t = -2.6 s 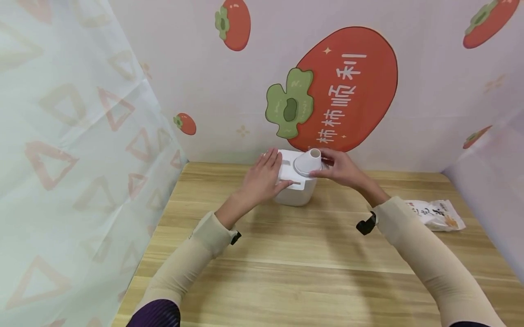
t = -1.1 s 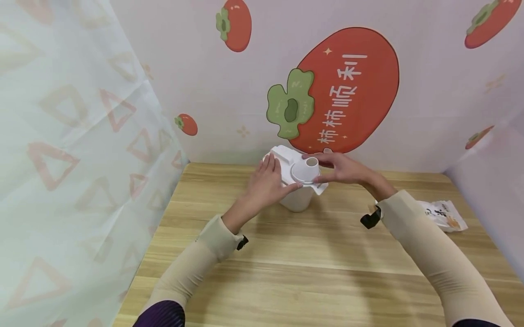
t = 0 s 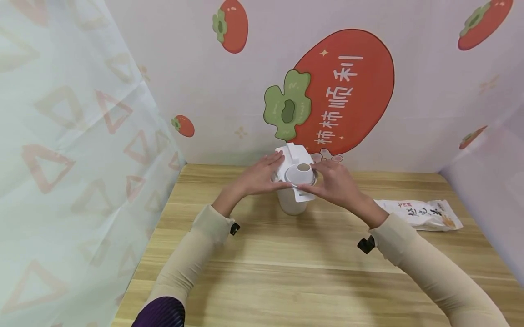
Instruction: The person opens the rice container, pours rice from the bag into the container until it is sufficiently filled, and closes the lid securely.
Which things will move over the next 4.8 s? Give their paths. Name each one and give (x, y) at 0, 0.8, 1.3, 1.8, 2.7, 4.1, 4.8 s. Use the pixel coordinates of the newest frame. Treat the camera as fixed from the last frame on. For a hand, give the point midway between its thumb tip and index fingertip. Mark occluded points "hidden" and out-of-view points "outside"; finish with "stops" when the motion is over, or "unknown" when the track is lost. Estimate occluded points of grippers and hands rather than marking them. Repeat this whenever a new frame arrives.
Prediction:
right hand: (304, 180) (303, 181) (319, 169) (316, 172) (310, 172) (313, 171) (316, 172)

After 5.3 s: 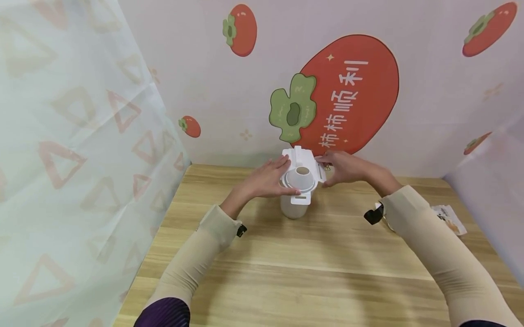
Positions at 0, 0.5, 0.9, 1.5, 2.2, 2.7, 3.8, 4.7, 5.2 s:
white lid with spout: (300, 172) (300, 172) (301, 172) (300, 172) (300, 172) (300, 172) (301, 172) (295, 167) (280, 164)
clear plastic rice container: (294, 203) (294, 203) (294, 203) (294, 203) (294, 203) (294, 202) (295, 202) (296, 201) (298, 191)
left hand: (295, 176) (295, 175) (294, 167) (290, 152) (294, 153) (298, 153) (300, 154) (293, 147) (277, 143)
right hand: (319, 174) (318, 174) (319, 175) (319, 182) (314, 187) (307, 192) (300, 193) stops

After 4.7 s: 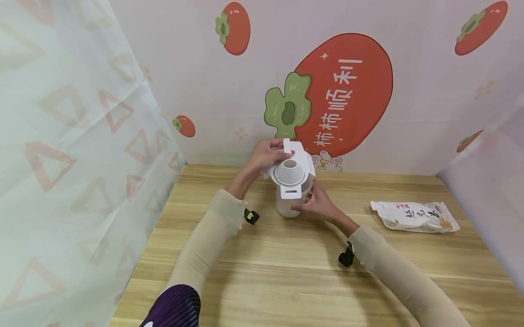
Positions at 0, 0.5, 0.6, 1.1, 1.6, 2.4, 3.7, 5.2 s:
white lid with spout: (291, 166) (275, 164) (271, 162) (250, 166) (234, 172) (222, 180) (213, 186) (209, 187)
clear plastic rice container: (292, 200) (294, 190) (294, 187) stops
left hand: (289, 147) (272, 142) (268, 142) (248, 145) (234, 154) (222, 163) (212, 171) (207, 166)

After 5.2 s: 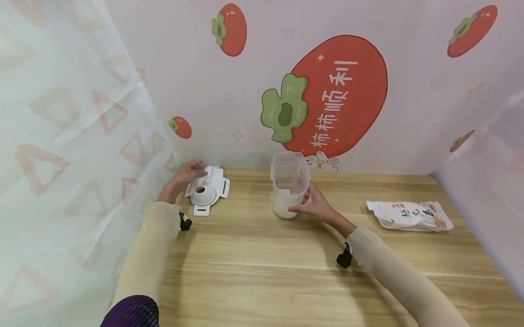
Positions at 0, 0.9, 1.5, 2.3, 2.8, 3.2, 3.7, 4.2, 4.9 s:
left hand: (204, 168) (230, 156) (255, 166) (276, 170) (283, 174) stops
right hand: (292, 190) (297, 192) (304, 193) (328, 196) (347, 195) (362, 199) (375, 205) (386, 213) (398, 217)

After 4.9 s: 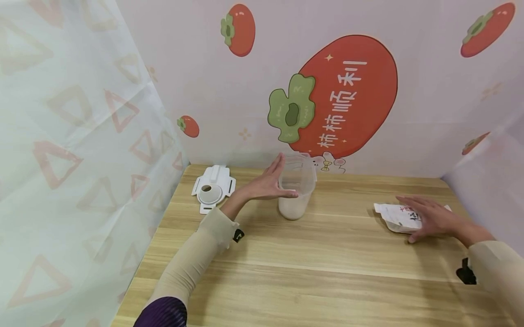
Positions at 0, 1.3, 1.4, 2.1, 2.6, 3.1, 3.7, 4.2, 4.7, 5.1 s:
white printed rice bag: (416, 219) (416, 217) (416, 217) (410, 214) (408, 210) (401, 204) (390, 195) (378, 189) (369, 182) (362, 176)
right hand: (406, 221) (407, 219) (408, 219) (405, 215) (403, 208) (396, 201) (386, 194) (376, 189) (364, 181) (356, 174)

